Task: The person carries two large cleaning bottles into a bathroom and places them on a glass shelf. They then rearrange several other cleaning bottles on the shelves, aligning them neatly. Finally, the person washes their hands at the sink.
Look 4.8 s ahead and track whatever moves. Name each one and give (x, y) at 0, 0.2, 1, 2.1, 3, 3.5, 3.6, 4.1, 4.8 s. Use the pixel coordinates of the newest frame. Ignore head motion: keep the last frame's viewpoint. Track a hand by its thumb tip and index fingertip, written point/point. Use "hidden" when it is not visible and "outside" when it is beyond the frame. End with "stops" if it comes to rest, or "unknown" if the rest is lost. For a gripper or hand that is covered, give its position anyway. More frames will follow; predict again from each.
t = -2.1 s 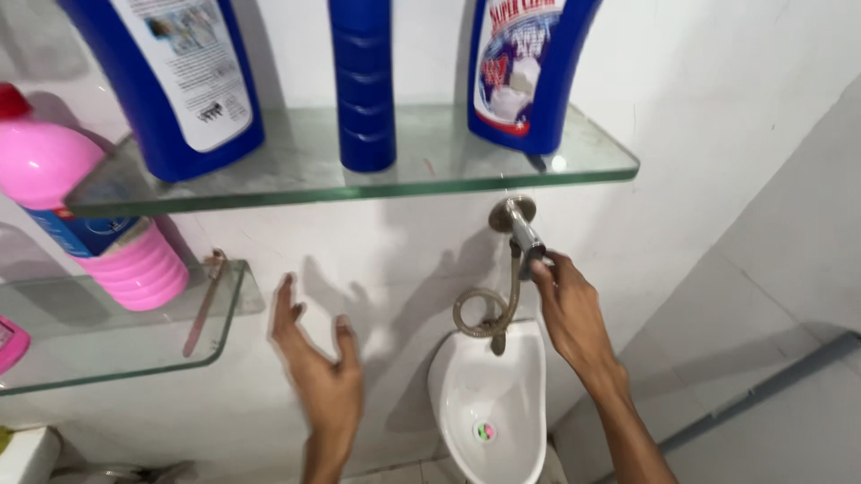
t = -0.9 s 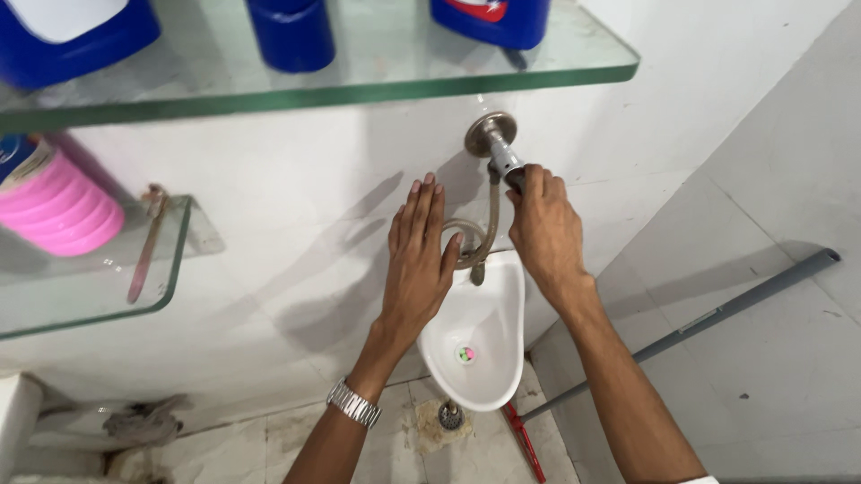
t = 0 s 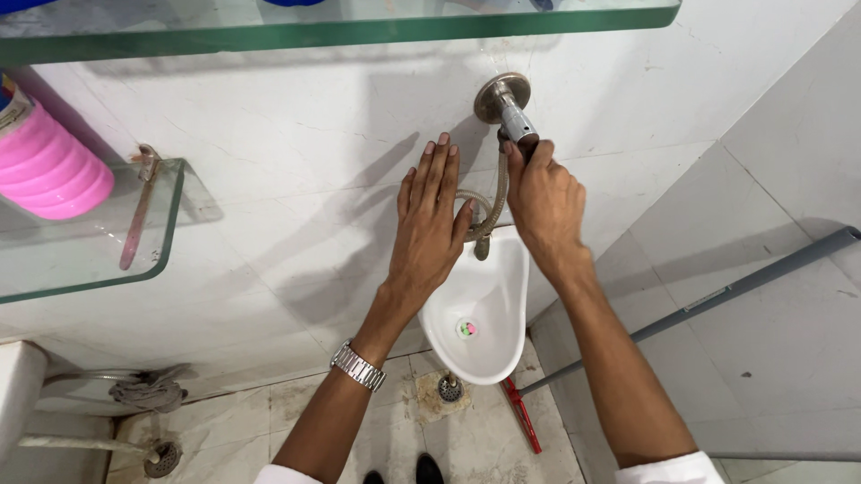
chrome valve with dark handle: (526, 142) (524, 139) (508, 160) hidden hidden hidden hidden hidden hidden
left hand: (470, 202)/(453, 148) (474, 202)/(455, 149) (412, 251)/(371, 193) outside outside outside outside outside outside
right hand: (511, 146)/(534, 164) (508, 142)/(516, 169) (417, 262)/(449, 201) unknown

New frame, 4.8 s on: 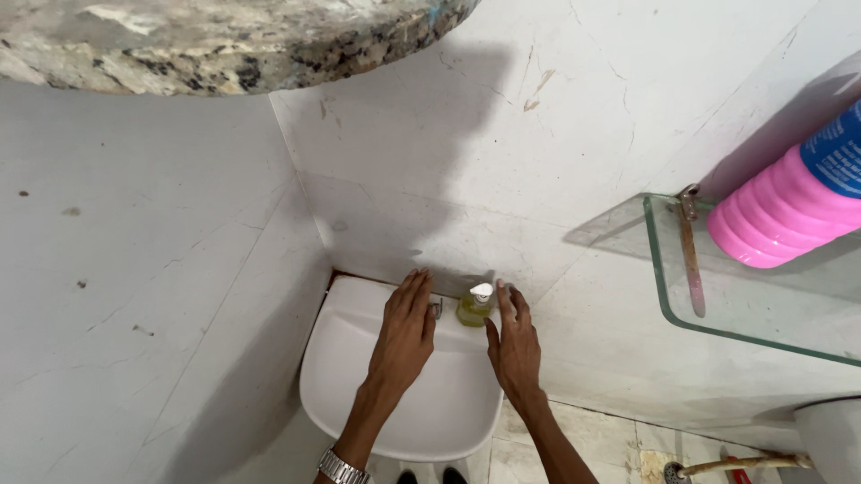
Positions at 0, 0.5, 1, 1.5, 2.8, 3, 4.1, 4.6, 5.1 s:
left hand: (433, 308)/(427, 275) (434, 309)/(430, 273) (380, 304)/(371, 279) (364, 333)/(368, 324) (380, 327)/(363, 294) (382, 324)/(364, 288) (376, 341)/(361, 306) (366, 337)/(351, 303) (365, 336)/(349, 300)
right hand: (488, 322)/(502, 282) (492, 324)/(484, 281) (441, 333)/(441, 310) (436, 305)/(429, 309) (438, 318)/(434, 304) (438, 306)/(435, 301) (436, 315)/(430, 307) (436, 341)/(430, 318) (438, 320)/(434, 303)

